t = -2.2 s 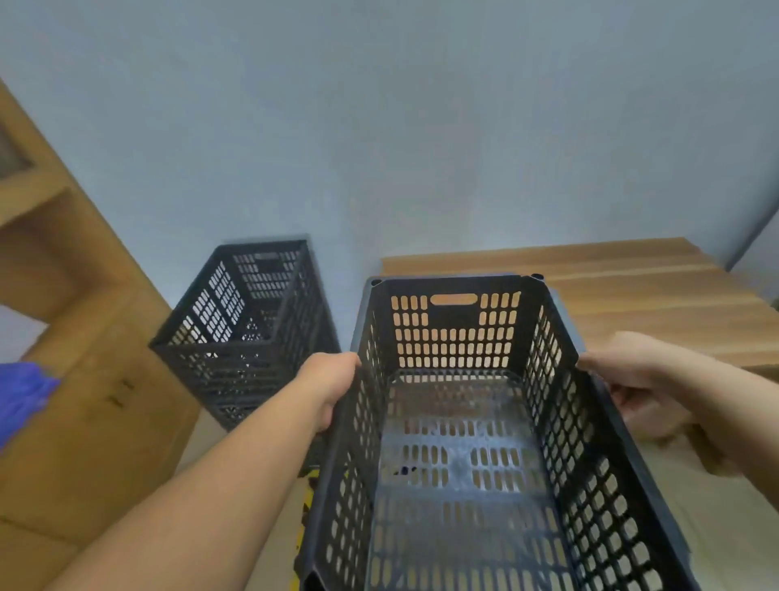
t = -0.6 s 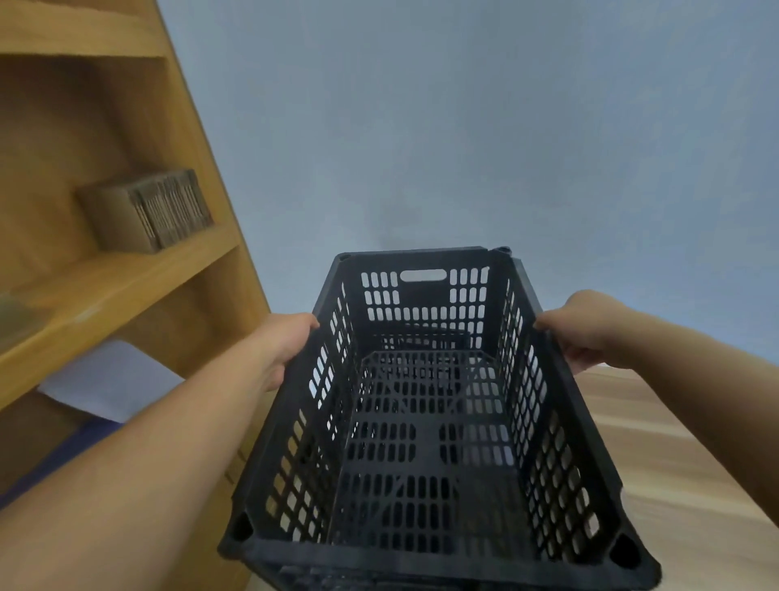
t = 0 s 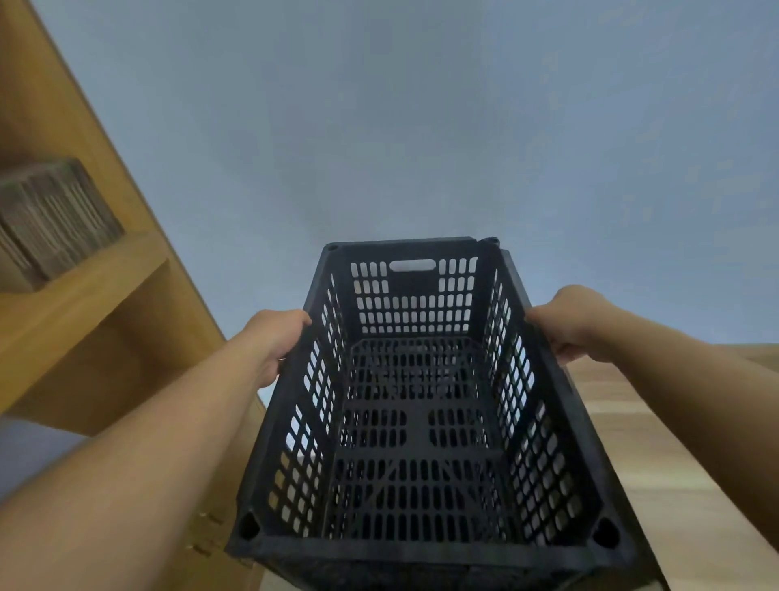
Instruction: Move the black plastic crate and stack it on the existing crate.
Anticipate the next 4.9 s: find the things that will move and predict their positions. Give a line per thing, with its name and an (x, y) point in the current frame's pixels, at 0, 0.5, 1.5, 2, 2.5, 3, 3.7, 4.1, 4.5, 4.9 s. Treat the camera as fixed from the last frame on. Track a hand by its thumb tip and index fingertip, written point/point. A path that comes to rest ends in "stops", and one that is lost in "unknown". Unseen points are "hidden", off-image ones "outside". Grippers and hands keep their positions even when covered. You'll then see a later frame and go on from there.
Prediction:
black plastic crate: (420, 408) (405, 385) (405, 388) (403, 391) (413, 395) (449, 400) (434, 388) (438, 391) (439, 388) (456, 392)
left hand: (308, 325)/(313, 334) (301, 319)/(306, 326) (299, 307)/(302, 327) (305, 325)/(315, 342) (302, 337)/(317, 356) (334, 357)/(335, 369) (331, 304)/(312, 278) (329, 292)/(314, 272) (324, 291)/(311, 266) (333, 305)/(306, 282)
right hand: (538, 319)/(546, 335) (513, 304)/(519, 319) (506, 332)/(511, 335) (516, 360)/(522, 357) (518, 344)/(519, 338) (537, 322)/(535, 309) (562, 402)/(611, 356) (556, 426)/(625, 409) (575, 444)/(634, 405) (626, 415)/(642, 363)

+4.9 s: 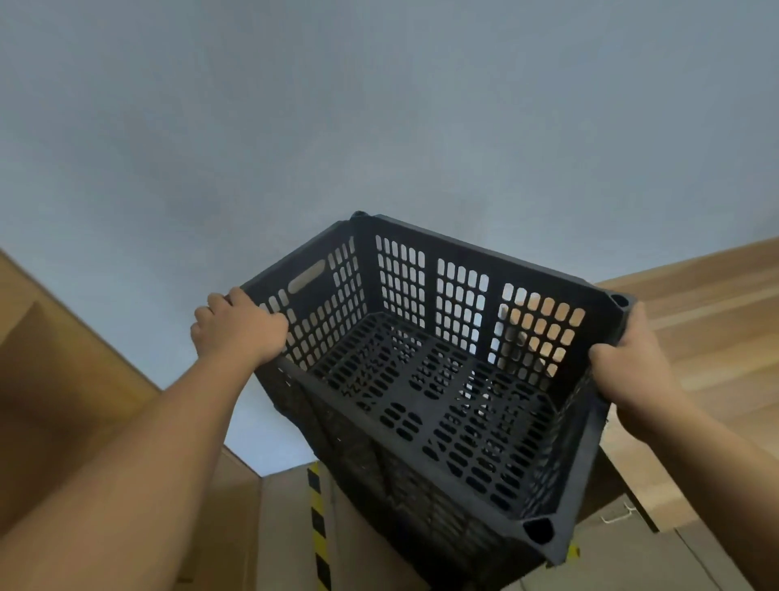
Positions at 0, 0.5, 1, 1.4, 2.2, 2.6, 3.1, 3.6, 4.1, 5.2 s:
black plastic crate: (432, 384) (432, 370) (429, 368) (420, 369) (423, 330) (422, 320) (426, 321) (426, 319) (419, 320) (407, 314)
left hand: (273, 318)/(234, 297) (262, 347)/(199, 338) (263, 344)/(216, 327) (263, 323)/(237, 298) (283, 330)/(243, 314) (290, 328)/(242, 317) (290, 328)/(251, 317) (257, 347)/(240, 320) (249, 356)/(234, 338) (287, 447)/(312, 430)
right hand: (599, 367)/(602, 313) (581, 310)/(557, 270) (561, 299)/(555, 271) (557, 380)/(569, 319) (574, 283)/(549, 249) (557, 263)/(531, 231) (562, 269)/(549, 248) (566, 284)/(554, 284) (572, 275)/(553, 286) (549, 380)/(535, 373)

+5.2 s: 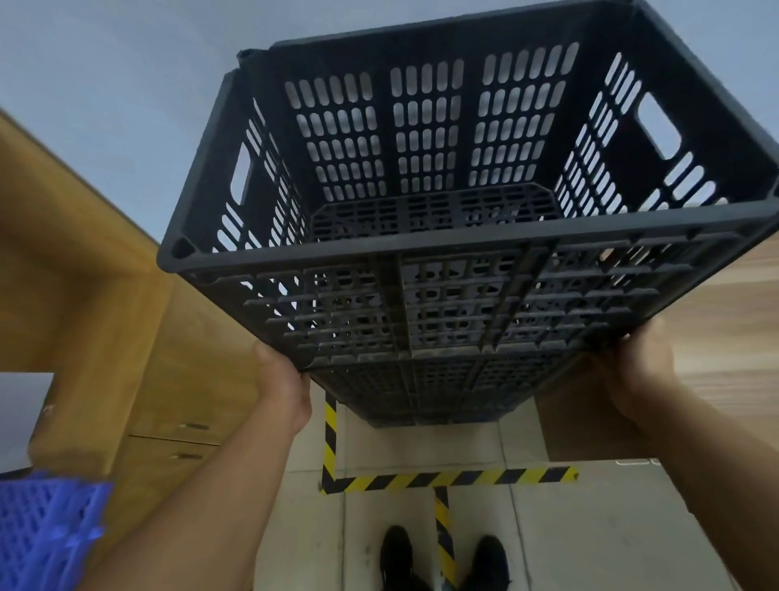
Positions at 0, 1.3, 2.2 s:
black plastic crate: (444, 201) (448, 212) (461, 226)
left hand: (272, 343)/(303, 329) (243, 311)/(274, 303) (321, 389)/(322, 374)
right hand: (624, 324)/(607, 311) (666, 287)/(627, 290) (736, 334)/(664, 339)

